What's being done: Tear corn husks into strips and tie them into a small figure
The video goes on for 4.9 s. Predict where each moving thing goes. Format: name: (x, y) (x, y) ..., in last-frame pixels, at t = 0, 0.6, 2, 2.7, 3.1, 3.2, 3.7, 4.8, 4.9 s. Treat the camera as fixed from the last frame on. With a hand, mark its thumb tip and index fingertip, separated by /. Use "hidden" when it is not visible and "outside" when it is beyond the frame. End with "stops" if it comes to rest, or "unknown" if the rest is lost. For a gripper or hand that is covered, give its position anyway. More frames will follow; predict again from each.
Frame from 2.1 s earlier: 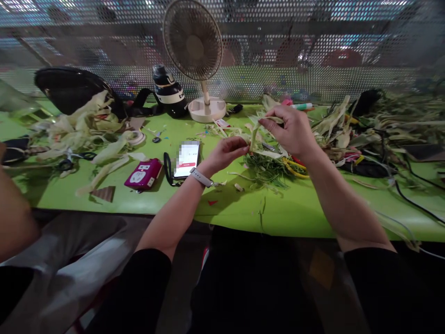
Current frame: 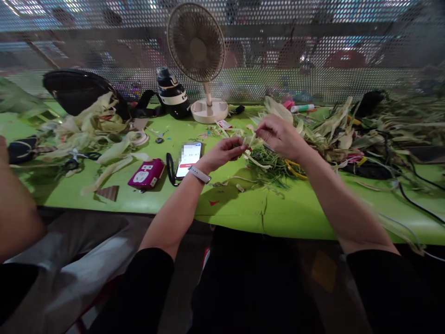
pale green corn husk strips: (251, 144) (250, 151) (253, 139) (236, 132) (241, 134) (240, 135) (245, 138) (251, 142) (250, 142)
left hand: (251, 147)/(246, 152) (254, 155)/(249, 155) (252, 145)/(244, 146) (226, 126)/(223, 127) (235, 130)/(231, 131) (237, 131)/(232, 132) (239, 132)/(234, 136) (250, 144)/(245, 142) (249, 145)/(245, 142)
right hand: (254, 130)/(255, 136) (246, 136)/(246, 139) (252, 133)/(256, 127) (271, 142)/(272, 147) (257, 139)/(257, 134) (248, 144)/(247, 131) (265, 129)/(255, 125) (248, 132)/(250, 139) (249, 135)/(248, 140)

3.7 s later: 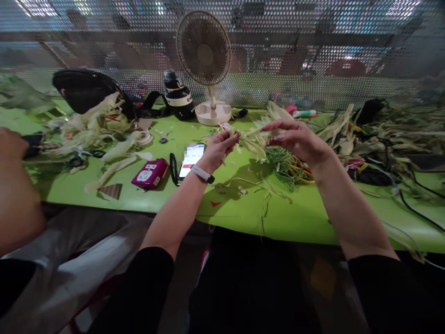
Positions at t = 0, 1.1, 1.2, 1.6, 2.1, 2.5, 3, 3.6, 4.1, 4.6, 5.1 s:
pale green corn husk strips: (249, 140) (254, 145) stops
left hand: (243, 134)/(237, 138) (253, 147)/(249, 144) (252, 147)/(248, 144) (255, 149)/(251, 146) (256, 151)/(254, 148) (256, 152)/(250, 148) (258, 156)/(249, 151) (247, 146)/(249, 146) (250, 144)/(246, 141) (254, 143)/(250, 142) (253, 143)/(251, 143)
right hand: (269, 132)/(259, 128) (252, 135)/(253, 142) (253, 138)/(252, 142) (253, 144)/(253, 144) (254, 144)/(256, 144) (250, 141)/(253, 142) (247, 145)/(255, 145) (248, 141)/(256, 142) (248, 138)/(258, 140) (250, 139)/(258, 140) (251, 140)/(259, 141)

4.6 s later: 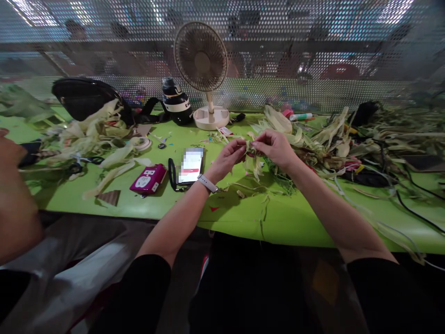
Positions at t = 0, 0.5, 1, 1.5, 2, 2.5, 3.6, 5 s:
right hand: (248, 144)/(256, 145) (249, 145)/(257, 146) (248, 146)/(252, 148) (248, 144)/(252, 147) (250, 147)/(244, 144) (251, 148)/(246, 142) (246, 143)/(252, 145) (247, 146)/(252, 146)

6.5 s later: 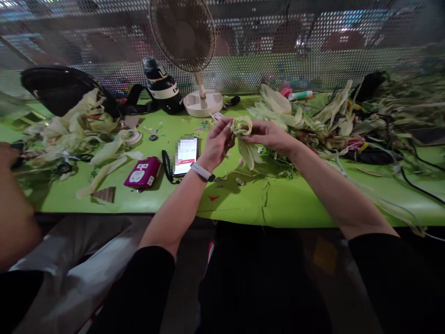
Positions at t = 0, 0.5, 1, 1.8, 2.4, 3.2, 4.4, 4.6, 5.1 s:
pale green corn husk strips: (243, 132) (247, 130) (251, 126) (249, 129) (251, 134) (248, 138) (243, 132) (243, 128) (243, 133)
left hand: (233, 119)/(233, 123) (239, 122)/(234, 131) (242, 133)/(244, 130) (247, 129)/(243, 137) (249, 142)/(255, 135) (250, 136)/(248, 142) (240, 125)/(242, 127) (240, 126)/(241, 127) (245, 126)/(241, 132)
right hand: (241, 140)/(242, 137) (245, 125)/(253, 128) (254, 115)/(255, 118) (251, 116)/(252, 120) (252, 121)/(250, 123) (243, 127)/(244, 126) (242, 138)/(247, 136) (244, 134)/(249, 133) (252, 128)/(253, 129)

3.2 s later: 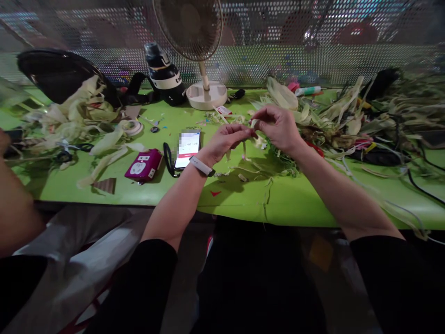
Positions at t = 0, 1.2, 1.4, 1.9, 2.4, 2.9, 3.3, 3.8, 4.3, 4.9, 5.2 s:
pale green corn husk strips: (253, 133) (248, 126) (248, 122) (248, 127) (250, 134) (251, 128) (247, 120) (246, 124) (247, 128) (244, 125) (250, 128)
left hand: (256, 131)/(253, 137) (246, 119)/(247, 121) (245, 119)/(246, 121) (250, 119)/(246, 126) (259, 138)/(252, 136) (251, 123)/(246, 128) (244, 123)/(240, 114) (241, 115)/(239, 113) (245, 124)/(246, 124) (244, 123)/(241, 125) (249, 124)/(244, 127)
right hand: (248, 121)/(249, 120) (246, 132)/(251, 131) (249, 129)/(253, 128) (257, 123)/(258, 124) (244, 126)/(250, 130) (252, 115)/(254, 119) (248, 126)/(250, 131) (251, 124)/(253, 117) (249, 133)/(247, 116) (245, 132)/(247, 123) (253, 132)/(250, 131)

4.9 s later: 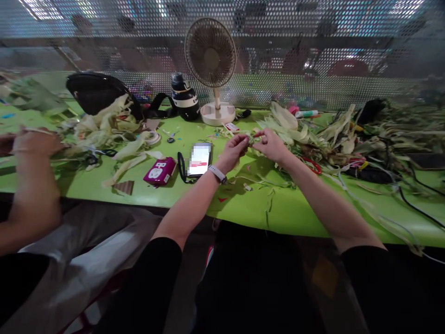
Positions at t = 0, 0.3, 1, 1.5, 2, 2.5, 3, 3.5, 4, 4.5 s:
pale green corn husk strips: (250, 140) (255, 144) (253, 143) (253, 141) (258, 140) (256, 139) (262, 142) (259, 146) stops
left hand: (250, 139)/(248, 140) (255, 140)/(250, 142) (251, 139)/(248, 139) (256, 138)/(250, 136) (265, 149)/(259, 148) (265, 149)/(264, 150) (258, 142)/(258, 143) (258, 139)/(256, 141) (255, 138)/(254, 142) (260, 141)/(252, 148)
right hand: (250, 146)/(253, 139) (258, 147)/(255, 146) (255, 148)/(253, 142) (259, 143)/(256, 139) (256, 133)/(263, 146) (252, 133)/(256, 141) (258, 130)/(265, 136) (257, 146)/(259, 145) (256, 144)/(257, 143) (259, 139)/(257, 142)

